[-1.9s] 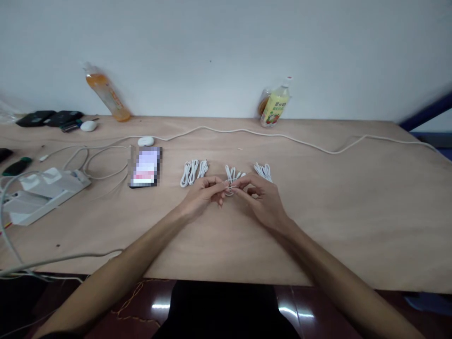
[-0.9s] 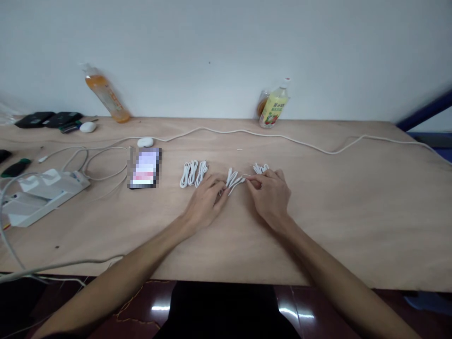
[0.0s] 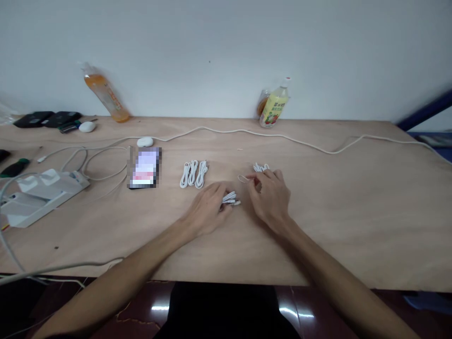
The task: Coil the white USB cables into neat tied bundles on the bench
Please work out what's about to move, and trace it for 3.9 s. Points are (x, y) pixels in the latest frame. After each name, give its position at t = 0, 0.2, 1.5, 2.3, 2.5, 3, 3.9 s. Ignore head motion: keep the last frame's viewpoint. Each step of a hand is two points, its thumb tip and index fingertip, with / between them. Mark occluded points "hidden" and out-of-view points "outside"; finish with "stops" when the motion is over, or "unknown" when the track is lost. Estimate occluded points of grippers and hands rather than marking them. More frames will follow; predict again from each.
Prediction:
white USB cable: (229, 199) (227, 193) (230, 192) (228, 192) (229, 194) (229, 191) (229, 188)
left hand: (226, 205)/(232, 197) (224, 198)/(222, 198) (231, 181)/(227, 179) (232, 181)/(227, 183) (233, 183)/(229, 182) (232, 188)/(223, 171) (232, 189)/(219, 189)
right hand: (250, 179)/(243, 179) (250, 179)/(243, 180) (238, 180)/(229, 184) (236, 180)/(228, 184) stops

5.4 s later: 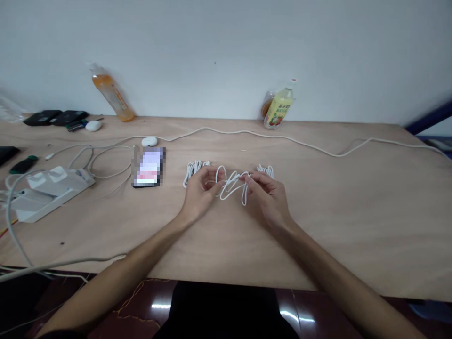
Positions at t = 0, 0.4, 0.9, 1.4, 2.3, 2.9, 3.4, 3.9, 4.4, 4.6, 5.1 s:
white USB cable: (232, 185) (235, 185) (239, 187) (239, 185) (240, 190) (244, 190) (244, 189) (247, 190) (239, 192) stops
left hand: (229, 181)/(222, 176) (234, 185)/(225, 176) (234, 187)/(227, 176) (236, 187)/(225, 174) (223, 182)/(231, 176) (234, 184)/(231, 176) (234, 201)/(242, 196) (232, 185)/(235, 192) (221, 191)/(225, 191) (220, 191)/(226, 187) (235, 183)/(241, 195)
right hand: (243, 177)/(239, 181) (251, 172)/(246, 174) (262, 167)/(256, 172) (257, 169)/(250, 174) (249, 171)/(244, 180) (254, 170)/(247, 177) (256, 169)/(248, 177) (258, 168)/(250, 176) (253, 172)/(242, 181) stops

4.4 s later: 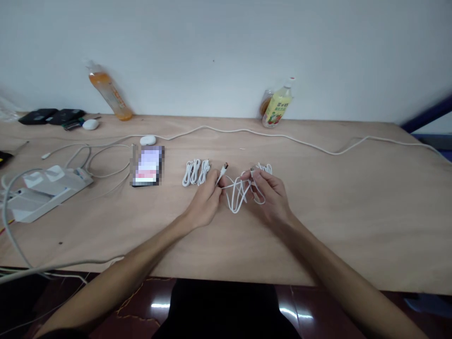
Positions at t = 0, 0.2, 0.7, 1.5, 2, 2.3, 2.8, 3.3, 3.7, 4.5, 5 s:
left hand: (220, 190)/(224, 190) (220, 190)/(226, 186) (234, 182)/(240, 194) (222, 178)/(225, 187) (235, 180)/(236, 196) (236, 178)/(233, 196) (240, 191)/(241, 192) (232, 191)/(231, 200) (229, 192)/(235, 195) (235, 177)/(235, 190) (233, 185)/(233, 179)
right hand: (252, 171)/(241, 180) (250, 173)/(240, 182) (251, 171)/(242, 180) (238, 179)/(237, 188) (234, 182)/(241, 193) (234, 182)/(239, 188) (237, 178)/(243, 188) (240, 181)/(239, 186) stops

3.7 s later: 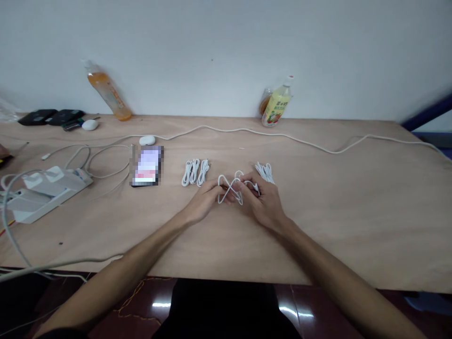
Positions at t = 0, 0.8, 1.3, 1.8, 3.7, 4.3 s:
left hand: (228, 191)/(234, 194) (234, 176)/(234, 189) (232, 184)/(232, 178) (217, 185)/(229, 168) (222, 168)/(223, 167) (232, 171)/(233, 171)
right hand: (236, 182)/(237, 188) (239, 178)/(240, 184) (237, 179)/(238, 185) (239, 177)/(240, 184) (235, 172)/(234, 181) unknown

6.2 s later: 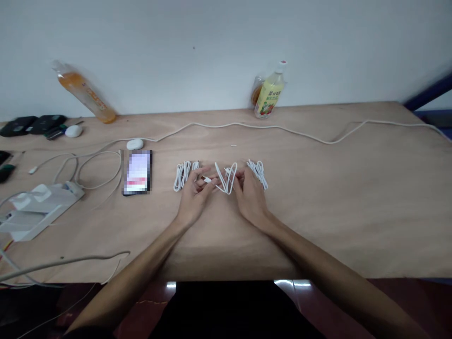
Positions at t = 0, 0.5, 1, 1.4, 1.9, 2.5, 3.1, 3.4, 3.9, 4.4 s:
white USB cable: (225, 179) (224, 185) (223, 189) (224, 194) (226, 196) (227, 197) stops
left hand: (220, 179)/(212, 170) (214, 171)/(216, 177) (221, 179)/(226, 177) (223, 181)/(222, 178) (227, 185)/(219, 183) stops
right hand: (233, 177)/(233, 180) (231, 176)/(232, 173) (228, 176)/(220, 182) (226, 177)/(222, 184) (224, 182)/(222, 185) (222, 183)/(224, 187) stops

